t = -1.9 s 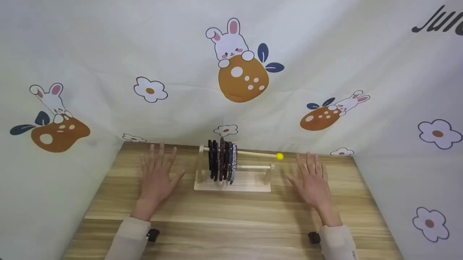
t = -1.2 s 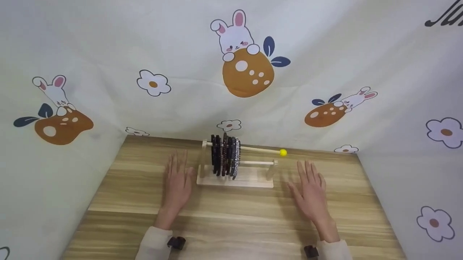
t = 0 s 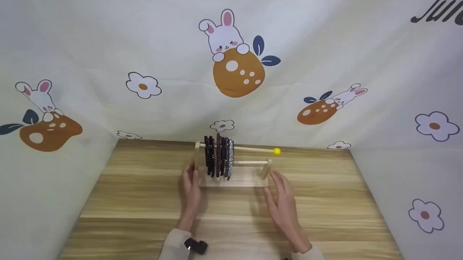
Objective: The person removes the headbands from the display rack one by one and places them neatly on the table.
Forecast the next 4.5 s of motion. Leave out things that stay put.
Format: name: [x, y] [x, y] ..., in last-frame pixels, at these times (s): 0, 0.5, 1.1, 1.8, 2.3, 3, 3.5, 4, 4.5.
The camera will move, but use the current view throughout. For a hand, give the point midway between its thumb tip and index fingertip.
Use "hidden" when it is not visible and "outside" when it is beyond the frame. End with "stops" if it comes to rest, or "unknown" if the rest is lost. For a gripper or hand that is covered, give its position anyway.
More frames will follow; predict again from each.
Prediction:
silver rhinestone headband: [231, 157] [231, 157] [231, 157] [231, 157] [232, 156] [235, 155] [242, 150] [246, 147] [252, 143]
right hand: [266, 182] [256, 177] [236, 168] [229, 162] [230, 163] [233, 162] [241, 156] [245, 153] [250, 150]

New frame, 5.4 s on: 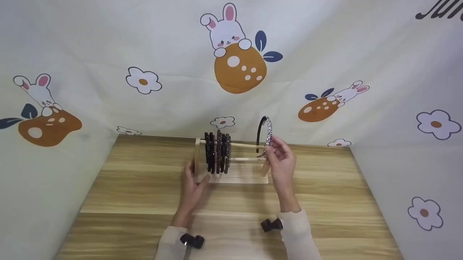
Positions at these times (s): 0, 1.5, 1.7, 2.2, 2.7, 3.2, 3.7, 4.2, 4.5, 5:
silver rhinestone headband: [265, 136] [285, 136] [288, 138] [292, 143] [293, 148] [292, 151] [290, 156] [285, 165] [284, 172] [283, 168]
right hand: [264, 144] [286, 146] [288, 147] [292, 154] [294, 161] [296, 163] [296, 169] [291, 174] [290, 180] [286, 183]

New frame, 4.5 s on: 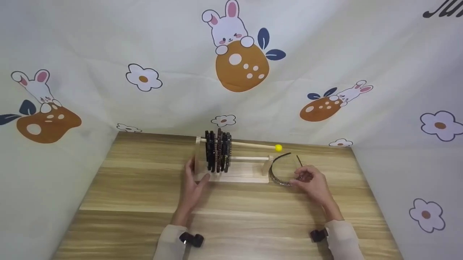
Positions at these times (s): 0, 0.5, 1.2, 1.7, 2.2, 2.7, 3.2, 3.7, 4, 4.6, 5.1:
right hand: [290, 180] [287, 183] [290, 184] [292, 178] [298, 172] [285, 166] [258, 168] [236, 163] [228, 158] stops

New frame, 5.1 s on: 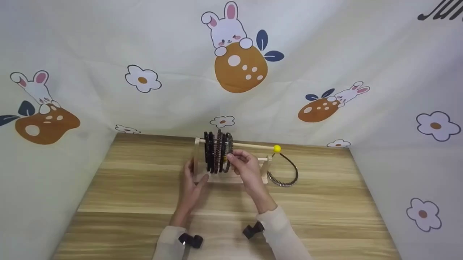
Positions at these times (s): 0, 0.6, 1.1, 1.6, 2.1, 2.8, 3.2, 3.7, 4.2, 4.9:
dark bronze studded headband: [229, 152] [238, 151] [241, 148] [246, 146] [255, 142] [270, 141] [277, 140] [288, 140] [294, 145] [297, 150]
right hand: [225, 157] [236, 156] [240, 153] [246, 150] [255, 146] [272, 144] [280, 144] [289, 144] [294, 150] [297, 157]

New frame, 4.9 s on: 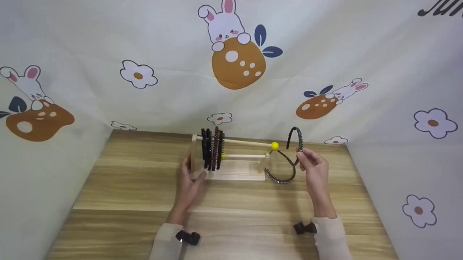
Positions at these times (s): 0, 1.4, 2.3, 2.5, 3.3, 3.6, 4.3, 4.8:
dark bronze studded headband: [295, 147] [312, 156] [311, 162] [311, 165] [311, 167] stops
right hand: [294, 154] [313, 173] [312, 179] [313, 180] [313, 183] [314, 185] [317, 180] [314, 169]

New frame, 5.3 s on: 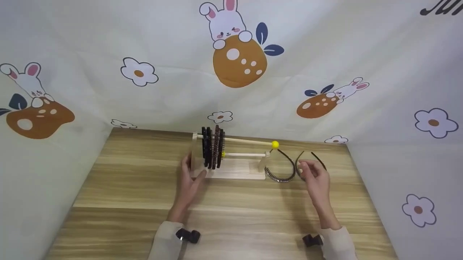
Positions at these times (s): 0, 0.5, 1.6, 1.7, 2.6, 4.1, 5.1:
black toothed headband: [221, 148] [221, 148] [221, 148] [221, 148] [222, 148] [231, 147] [240, 139]
right hand: [298, 164] [276, 167] [241, 164] [237, 162] [217, 155] [228, 153] [239, 147]

